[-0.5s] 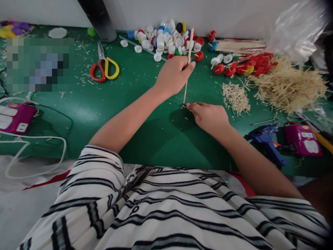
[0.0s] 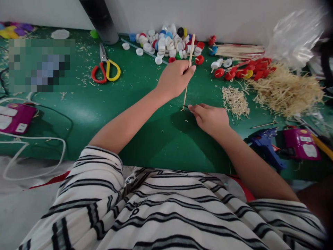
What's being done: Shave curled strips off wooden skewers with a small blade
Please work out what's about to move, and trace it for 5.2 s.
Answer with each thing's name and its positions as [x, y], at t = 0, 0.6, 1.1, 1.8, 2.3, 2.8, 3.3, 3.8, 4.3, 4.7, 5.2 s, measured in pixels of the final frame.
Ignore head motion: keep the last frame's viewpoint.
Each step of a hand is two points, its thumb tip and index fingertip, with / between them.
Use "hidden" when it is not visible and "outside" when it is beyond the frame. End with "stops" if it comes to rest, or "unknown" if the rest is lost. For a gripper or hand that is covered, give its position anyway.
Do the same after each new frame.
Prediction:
left hand: [193, 65]/[183, 76] [196, 66]/[185, 80] [195, 66]/[186, 80] [200, 64]/[189, 82] [197, 66]/[187, 81] [201, 61]/[193, 83] [196, 64]/[187, 80] [196, 64]/[187, 81] [197, 65]/[187, 80] [196, 66]/[188, 81] [196, 69]/[188, 82]

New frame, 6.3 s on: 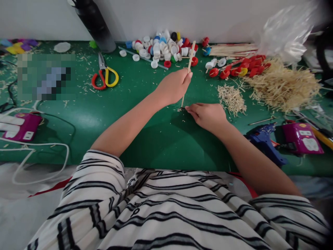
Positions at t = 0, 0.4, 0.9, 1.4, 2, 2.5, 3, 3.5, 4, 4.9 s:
wooden skewer: [188, 74] [184, 75] [184, 75] [184, 75] [187, 74] [181, 75] stops
small dark blade: [185, 108] [184, 100] [186, 104] [186, 105] [185, 106] [186, 109] [184, 105] [187, 109] [186, 101] [188, 107]
left hand: [193, 72]/[186, 84] [191, 70]/[185, 84] [190, 70]/[185, 84] [189, 72]/[185, 84] [193, 72]/[187, 85] [189, 68]/[183, 83] [191, 69]/[185, 84] [190, 70]/[183, 85] [189, 74]/[185, 85] [187, 75]/[182, 83]
right hand: [190, 110]/[187, 109] [189, 103]/[187, 102] [191, 108]/[189, 107] [191, 110]/[188, 107] [190, 110]/[187, 108] [191, 112]/[188, 110] [190, 109]/[187, 107] [191, 111]/[189, 109] [190, 103]/[188, 102] [193, 109]/[191, 108]

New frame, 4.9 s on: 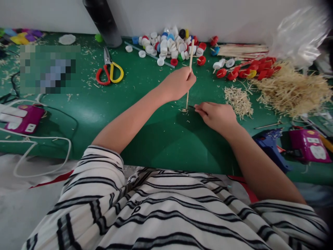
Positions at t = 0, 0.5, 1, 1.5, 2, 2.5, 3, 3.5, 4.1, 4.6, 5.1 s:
wooden skewer: [190, 74] [189, 73] [189, 72] [191, 73] [192, 71] [192, 72] [191, 72] [195, 78] [200, 81] [195, 78] [194, 78]
small dark blade: [193, 107] [191, 100] [191, 106] [190, 105] [190, 109] [190, 109] [191, 105] [192, 106] [200, 109] [202, 110] [200, 114]
left hand: [195, 74]/[189, 82] [194, 73]/[189, 83] [194, 73]/[188, 83] [196, 74]/[189, 83] [197, 75]/[190, 84] [199, 74]/[190, 85] [196, 78]/[189, 82] [201, 82]/[192, 86] [202, 89]/[195, 90] [199, 82]/[193, 89] [198, 82]/[192, 88]
right hand: [198, 109]/[196, 108] [195, 102]/[194, 104] [194, 110]/[194, 108] [195, 106]/[193, 105] [193, 110]/[193, 110] [193, 109]/[192, 109] [194, 106]/[193, 105] [196, 108]/[195, 107] [203, 111]/[202, 110] [195, 110]/[205, 116] [191, 118]/[205, 120]

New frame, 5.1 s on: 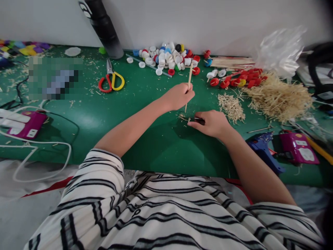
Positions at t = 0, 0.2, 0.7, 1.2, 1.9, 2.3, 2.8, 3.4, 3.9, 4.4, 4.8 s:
wooden skewer: [189, 87] [188, 87] [188, 85] [178, 63] [184, 90] [184, 87] [188, 82] stops
small dark blade: [196, 119] [194, 120] [196, 114] [191, 114] [190, 113] [188, 108] [187, 99] [187, 96] [185, 104] [185, 106] [184, 110]
left hand: [193, 90]/[187, 95] [192, 91]/[187, 96] [193, 87]/[188, 95] [193, 51]/[189, 75] [202, 49]/[193, 82] [205, 49]/[191, 79] [208, 47]/[194, 75] [209, 50]/[195, 74] [207, 54]/[195, 72] [212, 54]/[197, 76] [208, 53]/[195, 74]
right hand: [188, 123]/[201, 125] [187, 122]/[200, 126] [199, 119]/[196, 113] [195, 116]/[194, 112] [193, 115]/[191, 113] [189, 109]/[191, 109] [189, 100]/[193, 103] [189, 99]/[193, 101] [185, 107]/[190, 108] [187, 109]/[191, 111] [187, 110]/[191, 113]

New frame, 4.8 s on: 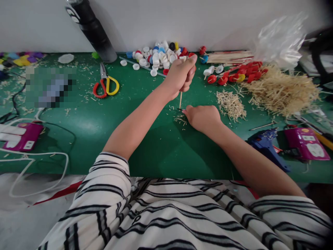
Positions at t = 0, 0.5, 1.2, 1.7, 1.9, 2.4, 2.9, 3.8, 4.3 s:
small dark blade: [182, 110] [185, 95] [182, 106] [181, 109] [181, 109] [186, 95] [183, 97] [181, 110] [182, 106]
left hand: [201, 50]/[189, 73] [205, 47]/[192, 75] [187, 44]/[184, 71] [206, 57]/[192, 76] [200, 54]/[190, 73] [203, 49]/[195, 74] [205, 49]/[191, 74] [203, 55]/[192, 76] [207, 50]/[193, 77]
right hand: [184, 111]/[189, 113] [186, 98]/[191, 100] [183, 108]/[188, 111] [183, 111]/[187, 113] [184, 110]/[188, 113] [187, 99]/[192, 100] [187, 100]/[191, 103] [183, 110]/[188, 112] [185, 106]/[191, 109]

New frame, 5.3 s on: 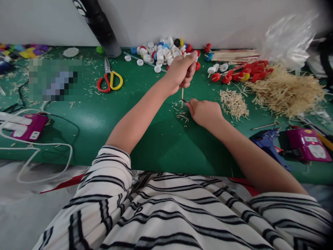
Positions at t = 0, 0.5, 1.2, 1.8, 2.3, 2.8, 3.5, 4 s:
small dark blade: [186, 101] [185, 105] [186, 94] [186, 101] [186, 108] [187, 93] [186, 102] [185, 109]
left hand: [201, 50]/[188, 69] [200, 47]/[190, 67] [202, 49]/[195, 72] [195, 51]/[190, 69] [199, 51]/[188, 67] [198, 53]/[196, 69] [202, 55]/[199, 76] [202, 54]/[198, 76]
right hand: [187, 105]/[192, 107] [187, 106]/[192, 108] [189, 97]/[193, 101] [189, 103]/[193, 108] [189, 109]/[193, 112] [190, 96]/[194, 100] [188, 102]/[192, 106] [186, 109]/[192, 112]

